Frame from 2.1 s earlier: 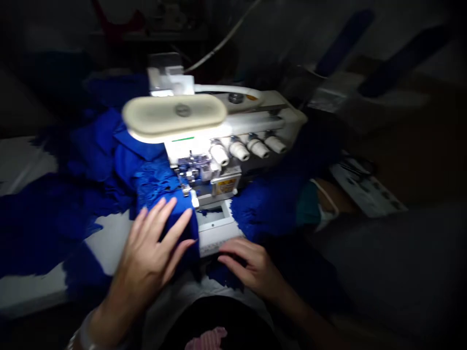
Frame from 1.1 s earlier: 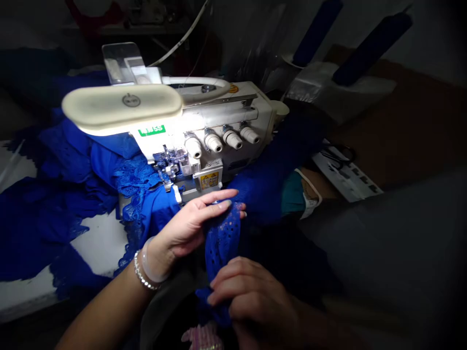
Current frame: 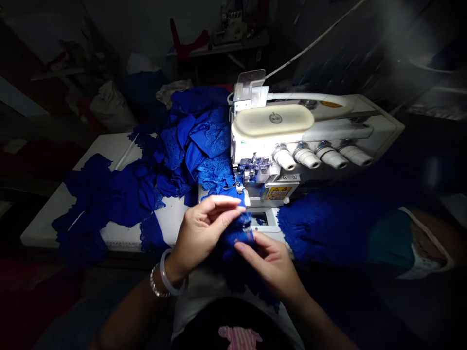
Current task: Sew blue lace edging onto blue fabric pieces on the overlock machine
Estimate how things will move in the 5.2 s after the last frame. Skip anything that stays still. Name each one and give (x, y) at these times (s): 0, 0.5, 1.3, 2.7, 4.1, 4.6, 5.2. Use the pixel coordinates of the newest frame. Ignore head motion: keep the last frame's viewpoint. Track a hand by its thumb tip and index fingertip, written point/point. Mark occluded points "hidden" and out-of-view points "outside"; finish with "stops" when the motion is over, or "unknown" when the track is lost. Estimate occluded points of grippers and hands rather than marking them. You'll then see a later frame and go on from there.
blue lace strip: (238, 236) (234, 237) (234, 211) (237, 211) (231, 223) (234, 213) (232, 219)
blue fabric garment panel: (217, 190) (217, 190) (217, 190) (233, 239) (241, 251) (254, 241) (251, 241)
left hand: (238, 214)/(238, 206) (236, 187)/(233, 185) (231, 191)/(232, 191) (243, 211)/(247, 194) unknown
right hand: (235, 247)/(232, 250) (236, 234)/(237, 239) (233, 223)/(239, 229) (239, 219)/(246, 188) (252, 283)/(241, 274) (264, 250)/(257, 244) (250, 246)/(243, 234)

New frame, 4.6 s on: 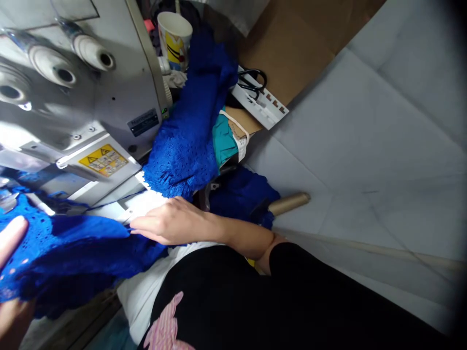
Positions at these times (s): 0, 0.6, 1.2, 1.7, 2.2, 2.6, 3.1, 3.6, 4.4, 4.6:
blue lace strip: (36, 248) (37, 261) outside outside outside outside outside (6, 257) outside outside
blue fabric garment panel: (98, 253) (93, 263) (29, 303) outside (71, 301) (57, 321) (39, 299) outside (79, 237) (60, 261)
right hand: (132, 240)/(131, 235) (108, 257)/(102, 245) (18, 311)/(21, 266) (14, 304)/(15, 258) (74, 311)/(102, 296) (47, 301)/(42, 269) (31, 287)/(28, 266) (14, 287)/(5, 274) (138, 197)/(129, 197) (93, 232)/(85, 221)

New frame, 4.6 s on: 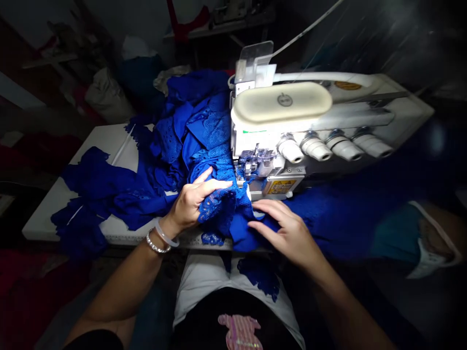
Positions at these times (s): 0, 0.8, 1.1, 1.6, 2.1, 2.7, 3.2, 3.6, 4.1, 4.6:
blue lace strip: (217, 202) (237, 209) (237, 206) (221, 192) (219, 204) (236, 226) (237, 226) (236, 234) (234, 254) (232, 228)
blue fabric garment panel: (242, 224) (212, 187) (213, 181) (234, 219) (236, 237) (213, 210) (213, 208) (212, 209) (217, 190) (217, 180)
left hand: (224, 199)/(235, 189) (250, 263)/(257, 252) (244, 248)/(254, 241) (225, 217)/(232, 203) (223, 211)/(232, 201) (248, 301)/(260, 302) (244, 307)/(262, 309) (247, 321)/(258, 327) (232, 220)/(247, 213) (227, 209)/(245, 202)
right hand: (254, 220)/(251, 209) (249, 225)/(236, 206) (246, 223)/(232, 210) (234, 231)/(232, 236) (248, 262)/(240, 261) (258, 308)/(253, 279) (273, 315)/(260, 263) (262, 320)/(245, 307) outside/(239, 329) (250, 268)/(239, 263)

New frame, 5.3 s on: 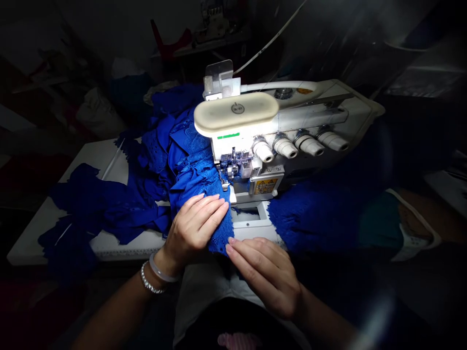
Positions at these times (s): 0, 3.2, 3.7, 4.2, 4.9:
blue lace strip: (219, 226) (208, 192) (208, 192) (208, 192) (214, 201)
blue fabric garment panel: (196, 187) hidden hidden (253, 222) (231, 253)
crumpled blue fabric piece: (102, 199) (116, 211) (73, 195) (106, 207) (106, 207)
left hand: (214, 222)/(227, 209) (112, 224)/(124, 209) outside (105, 172)/(104, 164) (203, 233)/(216, 238)

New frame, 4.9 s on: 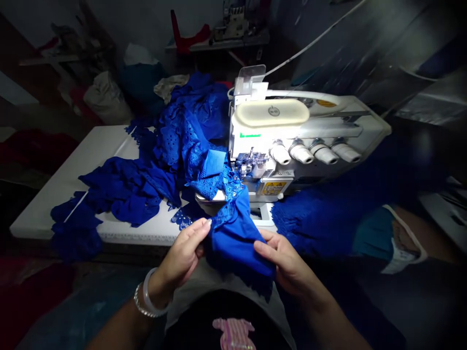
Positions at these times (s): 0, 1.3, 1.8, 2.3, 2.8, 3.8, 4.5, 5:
blue lace strip: (225, 194) (205, 152) (205, 195) (208, 209) (214, 186) (212, 171) (211, 168) (213, 183)
blue fabric garment panel: (239, 243) (193, 180) (204, 239) (232, 228) (230, 227) (230, 231) (236, 243) (228, 231)
left hand: (215, 222)/(225, 229) (184, 145)/(188, 144) (196, 204)/(205, 215) (208, 213)/(212, 220) (226, 193)/(223, 202) (217, 202)/(233, 193) (245, 209)/(243, 187) (193, 206)/(199, 198)
right hand: (253, 242)/(245, 244) (216, 226)/(219, 231) (220, 231)/(213, 226) (250, 203)/(245, 205) (246, 197)/(239, 198) (236, 253)/(232, 254) (241, 294)/(259, 301) (241, 300)/(258, 314)

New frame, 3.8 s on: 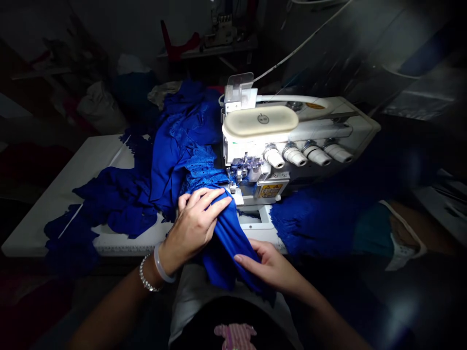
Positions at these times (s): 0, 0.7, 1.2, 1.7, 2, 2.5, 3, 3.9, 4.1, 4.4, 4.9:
blue lace strip: (208, 177) (207, 175) (210, 189) (210, 189) (210, 189) (210, 189) (210, 189) (207, 188) (206, 177) (211, 180) (211, 180)
blue fabric garment panel: (230, 238) (236, 250) (227, 239) (293, 217) (308, 213) (312, 219) (318, 205) (247, 232) (245, 229) (242, 226) (244, 234)
left hand: (215, 209)/(230, 199) (243, 215)/(240, 193) (191, 214)/(196, 206) (196, 241)/(196, 240) (261, 293)/(258, 269) (186, 221)/(195, 227) (223, 275)/(230, 277) (206, 202)/(207, 192) (190, 163)/(186, 154) (219, 224)/(220, 229) (233, 223)/(239, 224)
right hand: (237, 261)/(233, 262) (244, 305)/(264, 310) (245, 311)/(263, 324) (321, 199)/(304, 192) (356, 192)/(318, 174) (359, 176)/(312, 159) (392, 136)/(317, 149) (250, 236)/(247, 234) (252, 232)/(248, 234) (252, 241)/(243, 240) (251, 252)/(234, 235)

